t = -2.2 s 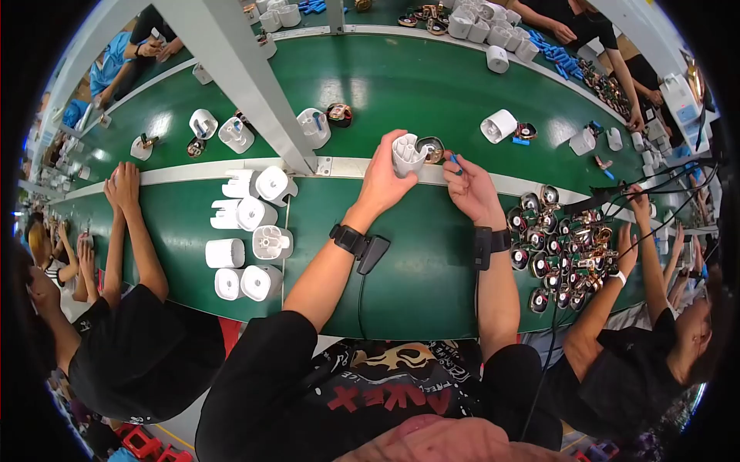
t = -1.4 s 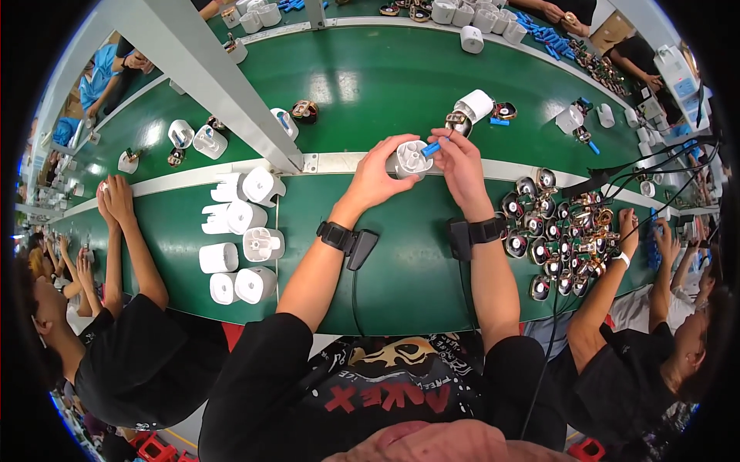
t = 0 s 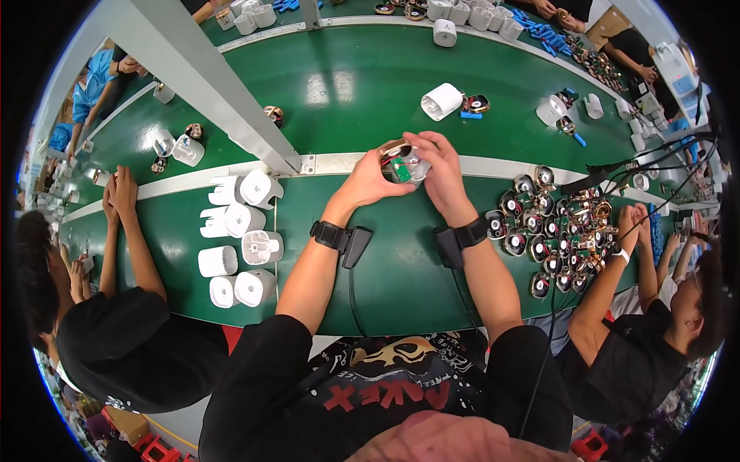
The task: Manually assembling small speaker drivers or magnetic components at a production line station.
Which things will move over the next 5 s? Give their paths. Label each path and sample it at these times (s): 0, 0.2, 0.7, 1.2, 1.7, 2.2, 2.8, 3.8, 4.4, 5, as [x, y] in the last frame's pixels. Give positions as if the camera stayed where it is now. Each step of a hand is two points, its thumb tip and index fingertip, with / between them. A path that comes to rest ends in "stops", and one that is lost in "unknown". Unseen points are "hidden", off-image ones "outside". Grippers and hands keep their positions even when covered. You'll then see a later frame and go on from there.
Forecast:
white plastic housing: [407, 169] [413, 168] [334, 112] [289, 122] stops
speaker assembly with blue battery: [395, 155] [398, 156] [347, 107] [339, 97] stops
white plastic housing: [441, 102] [441, 102] [441, 102] [441, 102] [414, 150] [400, 158] [402, 163] [348, 102] [303, 104] [303, 104]
speaker assembly with blue battery: [475, 105] [475, 105] [462, 103] [488, 137] [499, 135] [448, 153] [420, 129] [371, 98] [327, 99] [327, 99]
white plastic housing: [550, 110] [550, 110] [550, 110] [550, 110] [550, 110] [550, 110] [550, 110] [550, 110] [510, 102] [471, 138]
speaker assembly with blue battery: [565, 125] [565, 125] [565, 125] [565, 125] [565, 125] [565, 125] [565, 125] [527, 117] [509, 127] [519, 148]
left hand: [410, 189]/[410, 155] [415, 188]/[412, 150] [346, 126]/[326, 112] [412, 122]/[396, 96] [398, 161]/[386, 126] [403, 174]/[395, 137] [411, 181]/[398, 145] [362, 117]/[327, 99] [466, 96]/[469, 63] [418, 142]/[415, 105]
right hand: [417, 150]/[416, 136] [420, 149]/[419, 135] [449, 111]/[472, 111] [484, 133]/[471, 119] [465, 125]/[459, 111] [423, 137]/[418, 123] [415, 146]/[411, 140] [537, 111]/[540, 104] [489, 117]/[483, 115] [469, 128]/[463, 119]

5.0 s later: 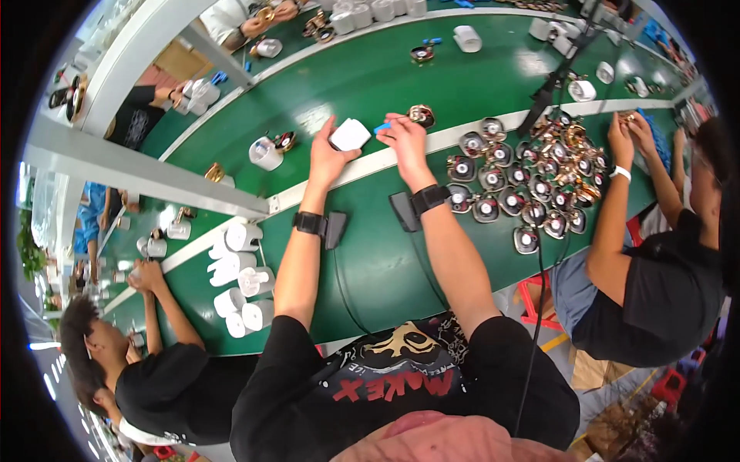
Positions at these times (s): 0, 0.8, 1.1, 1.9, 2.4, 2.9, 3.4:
white plastic housing: [349, 135] [373, 159] [360, 154] [357, 154] stops
speaker assembly with blue battery: [420, 115] [402, 115] [405, 114] [380, 102] [387, 104] [386, 105] [378, 104]
left hand: [356, 151]/[341, 120] [373, 174]/[350, 138] [357, 165]/[339, 137] stops
right hand: [391, 118]/[384, 112] [379, 126]/[377, 122] [385, 122]/[377, 121] [366, 127]/[357, 128] [364, 128]/[361, 127] [365, 130]/[364, 127] [359, 135]/[358, 129]

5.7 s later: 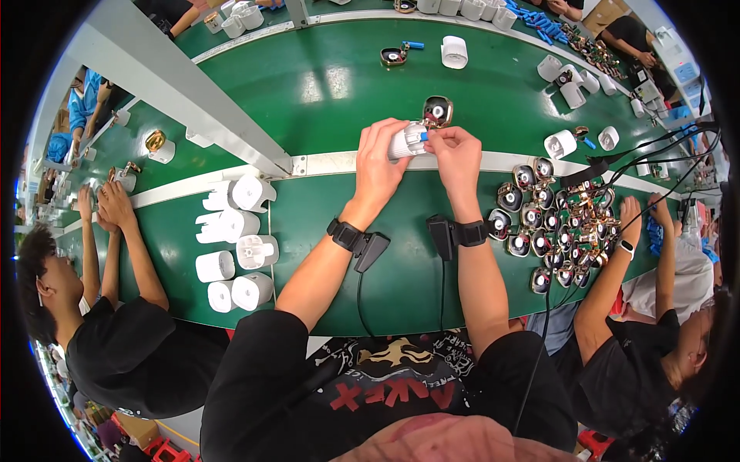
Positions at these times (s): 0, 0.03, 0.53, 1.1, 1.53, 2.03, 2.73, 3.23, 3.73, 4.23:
white plastic housing: [407, 141] [408, 141] [406, 143] [358, 109] [418, 114] stops
speaker assembly with blue battery: [437, 111] [441, 111] [442, 120] [391, 98] [417, 83] stops
speaker assembly with blue battery: [393, 55] [393, 55] [393, 55] [393, 55] [393, 55] [371, 46] [445, 133] [471, 149] [472, 135] [472, 120]
white plastic housing: [560, 144] [560, 144] [560, 144] [560, 144] [560, 144] [560, 144] [560, 144] [560, 144] [525, 113] [385, 151]
left hand: [408, 156]/[405, 124] [408, 156]/[405, 125] [414, 160]/[400, 124] [343, 118]/[316, 95] [391, 70]/[371, 37] [375, 61]/[348, 34] [409, 135]/[405, 120] [507, 125]/[511, 84] [493, 121]/[502, 93] [381, 147]/[381, 127]
right hand: [434, 127]/[436, 131] [431, 129]/[435, 133] [423, 134]/[411, 134] [413, 132]/[407, 128] [415, 131]/[411, 130] [415, 129]/[410, 129] [409, 119]/[398, 120] [435, 119]/[421, 117] [439, 119]/[429, 117] [435, 118]/[428, 111]

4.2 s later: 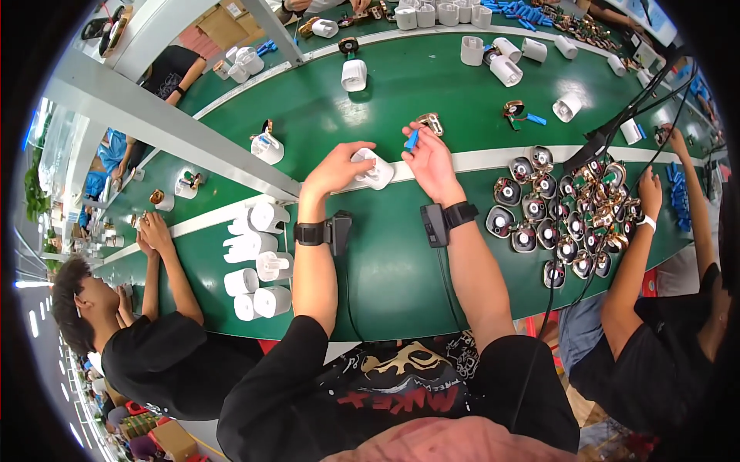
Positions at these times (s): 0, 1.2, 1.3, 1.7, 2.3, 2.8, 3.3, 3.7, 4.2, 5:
speaker assembly with blue battery: [429, 124] [423, 125] [423, 128] [436, 127] [457, 130] [425, 133] [430, 133] [411, 127] [393, 128] [354, 134]
white plastic housing: [372, 169] [391, 177] [391, 177] [391, 177] [410, 164] [416, 164] [411, 167] [417, 164] [414, 160] [344, 135]
white plastic housing: [354, 75] [329, 180] [316, 219] [295, 238] stops
speaker assembly with blue battery: [515, 110] [515, 110] [515, 110] [515, 110] [515, 110] [515, 110] [515, 110] [515, 110] [515, 110] [407, 130]
left hand: [375, 166]/[376, 148] [334, 200]/[310, 174] [320, 238]/[300, 209] [367, 230]/[346, 181] [412, 182]/[399, 150] [415, 186]/[403, 151] [414, 185]/[405, 152] [419, 185]/[408, 153] [413, 184]/[400, 151] [351, 146]/[322, 131]
right hand: [423, 131]/[416, 125] [416, 127]/[411, 128] [416, 129]/[411, 130] [420, 130]/[411, 131] [425, 134]/[426, 122] [414, 142]/[415, 133] [407, 149]/[407, 138] [415, 147]/[417, 141] [412, 143]/[404, 138] [438, 143]/[442, 131]

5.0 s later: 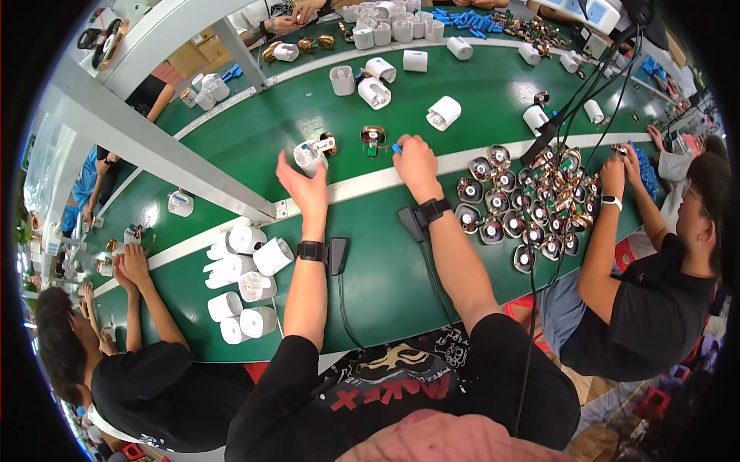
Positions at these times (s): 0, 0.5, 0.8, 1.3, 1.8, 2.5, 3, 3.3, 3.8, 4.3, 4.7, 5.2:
white plastic housing: [309, 156] [275, 171] stops
speaker assembly with blue battery: [373, 136] [400, 134] [469, 118] [472, 115] [381, 138] [374, 141] [375, 138] [367, 141] [355, 145] [373, 145] [316, 136] hidden
white plastic housing: [444, 112] [444, 112] [444, 112] [384, 145] [356, 171] [358, 176] [360, 176] [359, 177] [357, 179] [361, 176] [310, 153] [252, 179]
white plastic housing: [373, 92] [373, 92] [373, 92] [373, 92] [373, 92] [373, 92] [373, 92] [373, 92] [373, 92] [373, 92] [373, 92] [282, 126]
left hand: [318, 163]/[290, 151] [340, 118]/[322, 103] [410, 119]/[398, 98] [386, 159]/[372, 128] [362, 190]/[353, 157] [366, 195]/[360, 158] [367, 194]/[362, 158] [366, 195]/[360, 157] [367, 193]/[361, 157] [381, 193]/[365, 158] [330, 152]/[303, 141] [293, 122]/[276, 109]
right hand: [399, 152]/[402, 141] [384, 140]/[375, 134] [428, 109]/[421, 101] [432, 110]/[429, 110] [364, 157]/[364, 149] [366, 155]/[359, 147] [364, 156]/[362, 147] [363, 159]/[360, 150] [364, 160]/[367, 153] [366, 157]/[371, 148] [372, 162]/[374, 162] [363, 162]/[366, 162]

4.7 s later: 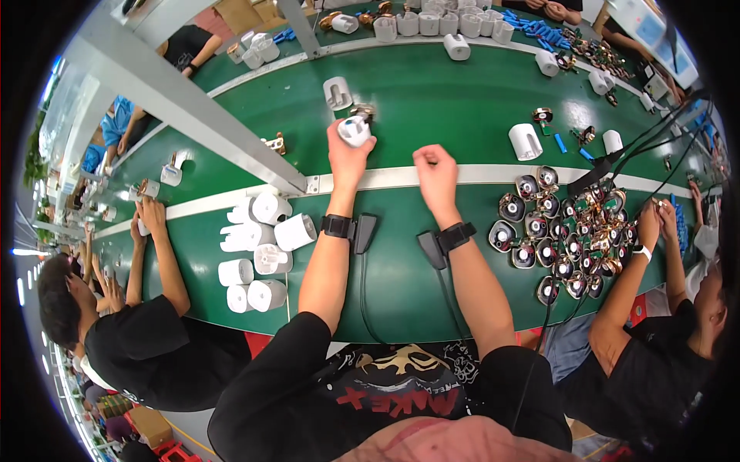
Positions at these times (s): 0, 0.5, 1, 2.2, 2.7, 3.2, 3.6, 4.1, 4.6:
speaker assembly with blue battery: [363, 113] hidden hidden [280, 129] stops
white plastic housing: [354, 131] [287, 144] [287, 144] [287, 144] [287, 144] [287, 144] [287, 144] [287, 144] hidden
white plastic housing: [338, 94] [327, 97] [372, 154] hidden [312, 206] stops
white plastic housing: [525, 141] [525, 141] [525, 141] [468, 117] [406, 176] [433, 171] [415, 159] [412, 151] [419, 154]
speaker assembly with blue battery: [542, 117] [542, 117] [542, 117] [542, 117] [542, 117] [493, 110] [469, 118] [449, 112] [445, 117]
left hand: [374, 133]/[348, 116] [340, 94]/[324, 77] [356, 164]/[366, 124] [455, 133]/[453, 100] [411, 191]/[398, 161] [446, 186]/[430, 157] [431, 178]/[419, 147] [434, 163]/[413, 134] [436, 168]/[414, 130]
right hand: [416, 153]/[418, 153] [408, 150]/[410, 151] [416, 148]/[415, 150] [408, 152]/[410, 150] [434, 140]/[436, 139] [513, 132]/[519, 127] [478, 126]/[471, 129] [436, 140]/[440, 138] [438, 145]/[443, 144]

